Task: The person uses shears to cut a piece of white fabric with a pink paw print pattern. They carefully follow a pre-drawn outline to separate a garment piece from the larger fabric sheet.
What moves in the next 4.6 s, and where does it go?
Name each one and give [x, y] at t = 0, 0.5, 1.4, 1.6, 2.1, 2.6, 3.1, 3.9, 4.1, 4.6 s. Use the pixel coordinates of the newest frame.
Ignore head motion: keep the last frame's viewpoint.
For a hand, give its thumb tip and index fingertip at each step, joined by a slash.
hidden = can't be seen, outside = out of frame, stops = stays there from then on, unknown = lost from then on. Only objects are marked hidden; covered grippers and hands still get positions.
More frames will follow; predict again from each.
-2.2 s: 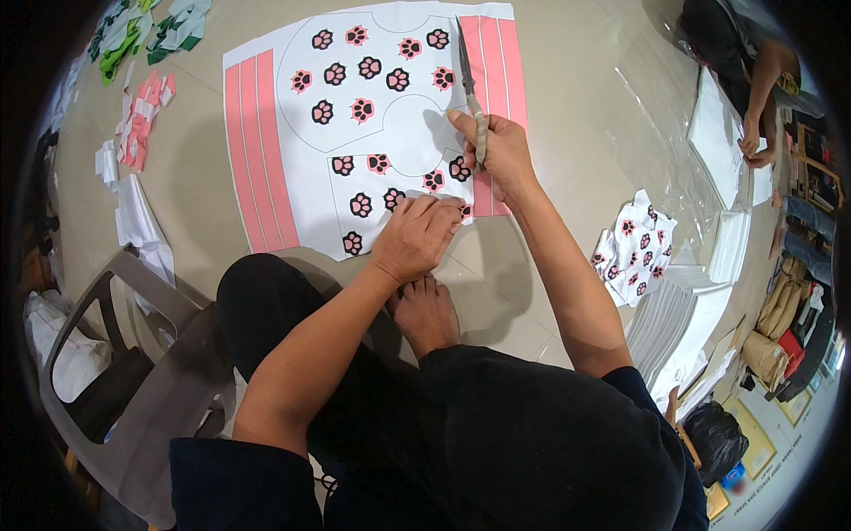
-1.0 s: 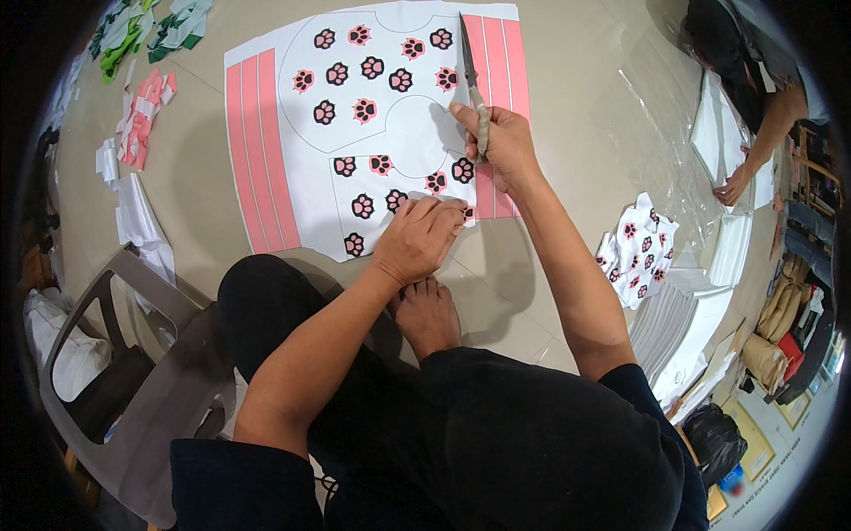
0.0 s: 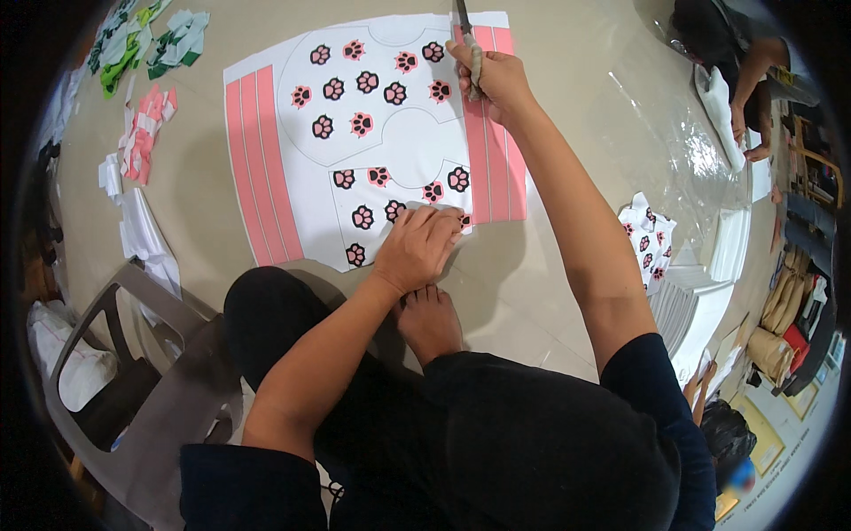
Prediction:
large metal shears: [471, 42] [514, 97] [507, 234] [516, 280] [531, 272] [537, 266] [503, 305] [493, 286] stops
white paw print fabric sheet: [360, 143] [348, 137] [318, 111] [319, 105] [431, 135] [376, 131] [380, 140] [393, 147] stops
pink striped fabric strip: [496, 125] [496, 125] [548, 232] [546, 281] stops
left hand: [457, 237]/[456, 222] [445, 223]/[442, 209] [308, 132]/[276, 87] [353, 88]/[322, 50] [471, 209]/[500, 175] [336, 155]/[302, 100] [453, 234]/[459, 218] [472, 233]/[476, 224] stops
right hand: [445, 46]/[461, 67] [513, 139]/[529, 129] [509, 257]/[523, 257] [395, 296]/[403, 279] [516, 307]/[544, 296] [514, 298]/[531, 290] [485, 334]/[494, 341] [477, 317]/[481, 324] stops

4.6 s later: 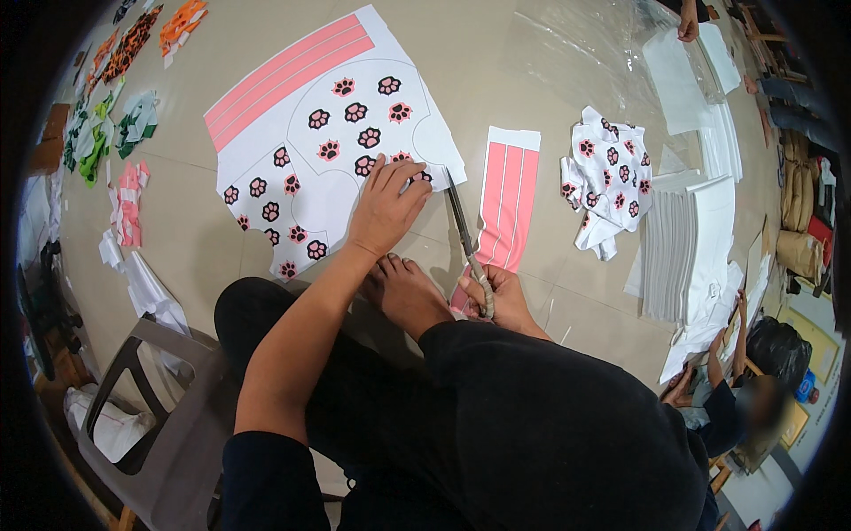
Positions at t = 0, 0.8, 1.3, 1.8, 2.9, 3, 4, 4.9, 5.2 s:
large metal shears: [467, 244] [470, 243] [472, 242] [469, 239] [468, 245] [468, 245] [468, 239] [465, 227] [480, 225]
right hand: [459, 279]/[467, 285] [460, 276]/[471, 283] [461, 275]/[470, 281] [460, 272]/[471, 279] [459, 280]/[469, 287] [459, 280]/[469, 286] [459, 272]/[471, 280] [456, 263]/[468, 271] [476, 257]/[482, 262]

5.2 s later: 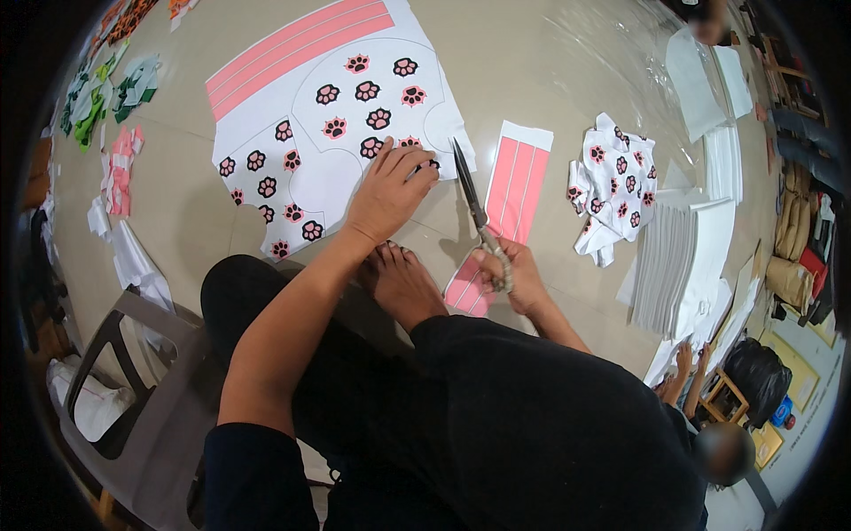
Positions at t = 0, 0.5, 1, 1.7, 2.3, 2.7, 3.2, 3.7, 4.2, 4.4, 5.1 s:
large metal shears: [480, 219] [525, 190] [528, 169] [530, 161] [531, 162] [527, 167] [518, 168] [516, 173] [513, 188] [510, 190] [502, 193]
right hand: [474, 252]/[479, 257] [548, 223]/[563, 216] [560, 197]/[572, 188] [566, 185]/[577, 177] [567, 186]/[577, 178] [560, 194]/[573, 184] [547, 196]/[561, 188] [543, 202]/[560, 194] [534, 217]/[551, 211] [532, 222]/[545, 217] [517, 227]/[528, 221]

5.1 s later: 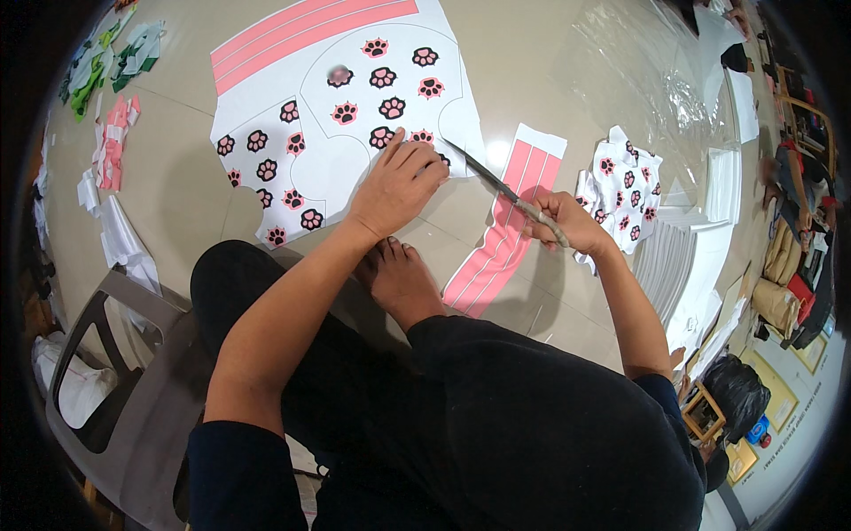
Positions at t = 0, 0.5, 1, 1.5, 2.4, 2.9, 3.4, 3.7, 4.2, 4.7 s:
large metal shears: [511, 195] [507, 197] [500, 202] [493, 206] [480, 203] [478, 203] [472, 205] [467, 209] [456, 213] [452, 201]
right hand: [523, 231]/[534, 227] [517, 233]/[531, 228] [508, 239]/[523, 238] [497, 245]/[507, 245] [479, 243]/[493, 247] [475, 242]/[490, 248] [469, 244]/[484, 250] [463, 248]/[474, 252] [445, 249]/[458, 257] [437, 238]/[447, 247]

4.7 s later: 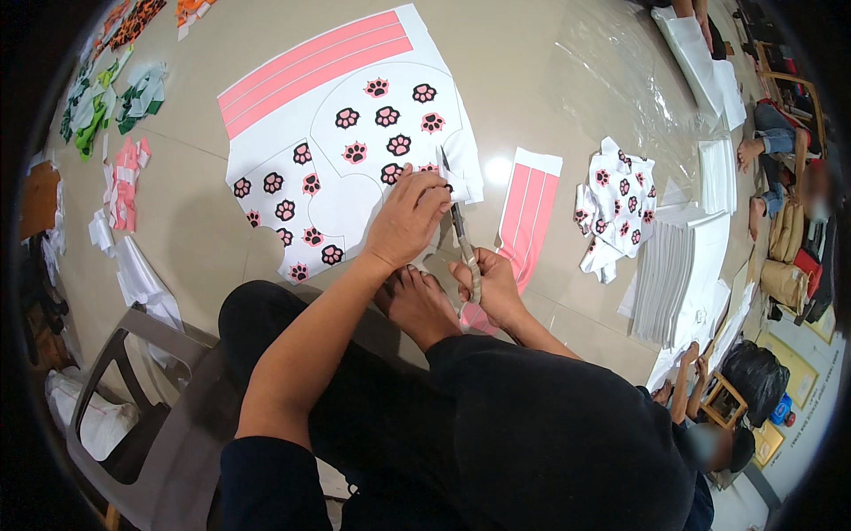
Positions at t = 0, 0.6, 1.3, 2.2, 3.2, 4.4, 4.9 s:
large metal shears: [460, 227] [457, 231] [447, 237] [443, 234] [451, 214] stops
white paw print fabric sheet: [351, 146] [350, 146] [350, 146] [350, 148] [351, 160] [347, 164] [345, 164]
left hand: [446, 204]/[445, 196] [446, 204]/[444, 195] [446, 205]/[445, 194] [337, 125]/[302, 92] [401, 144]/[389, 110] [379, 139]/[345, 98] [376, 138]/[341, 99]
right hand: [449, 263]/[460, 270] [446, 266]/[454, 270] [431, 268]/[437, 271] [425, 264]/[434, 270] [444, 247]/[453, 254] [443, 246]/[451, 251] [437, 246]/[445, 254]

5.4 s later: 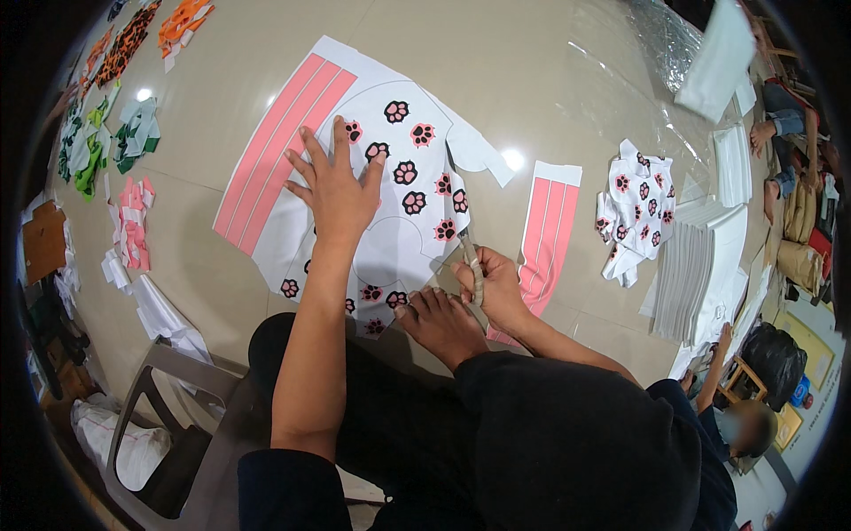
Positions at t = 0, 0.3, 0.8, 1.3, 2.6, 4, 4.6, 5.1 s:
large metal shears: [464, 235] [464, 236] [459, 236] [456, 237] [439, 230] [430, 222] [429, 218] [429, 211]
white paw print fabric sheet: [354, 189] [353, 189] [351, 190] [350, 192] [343, 201] hidden [341, 206] hidden
right hand: [453, 262]/[460, 269] [452, 263]/[458, 270] [445, 259]/[452, 266] [438, 257]/[445, 264] [419, 248]/[424, 257] [407, 242]/[414, 251] [405, 239]/[414, 251] [403, 230]/[410, 244]

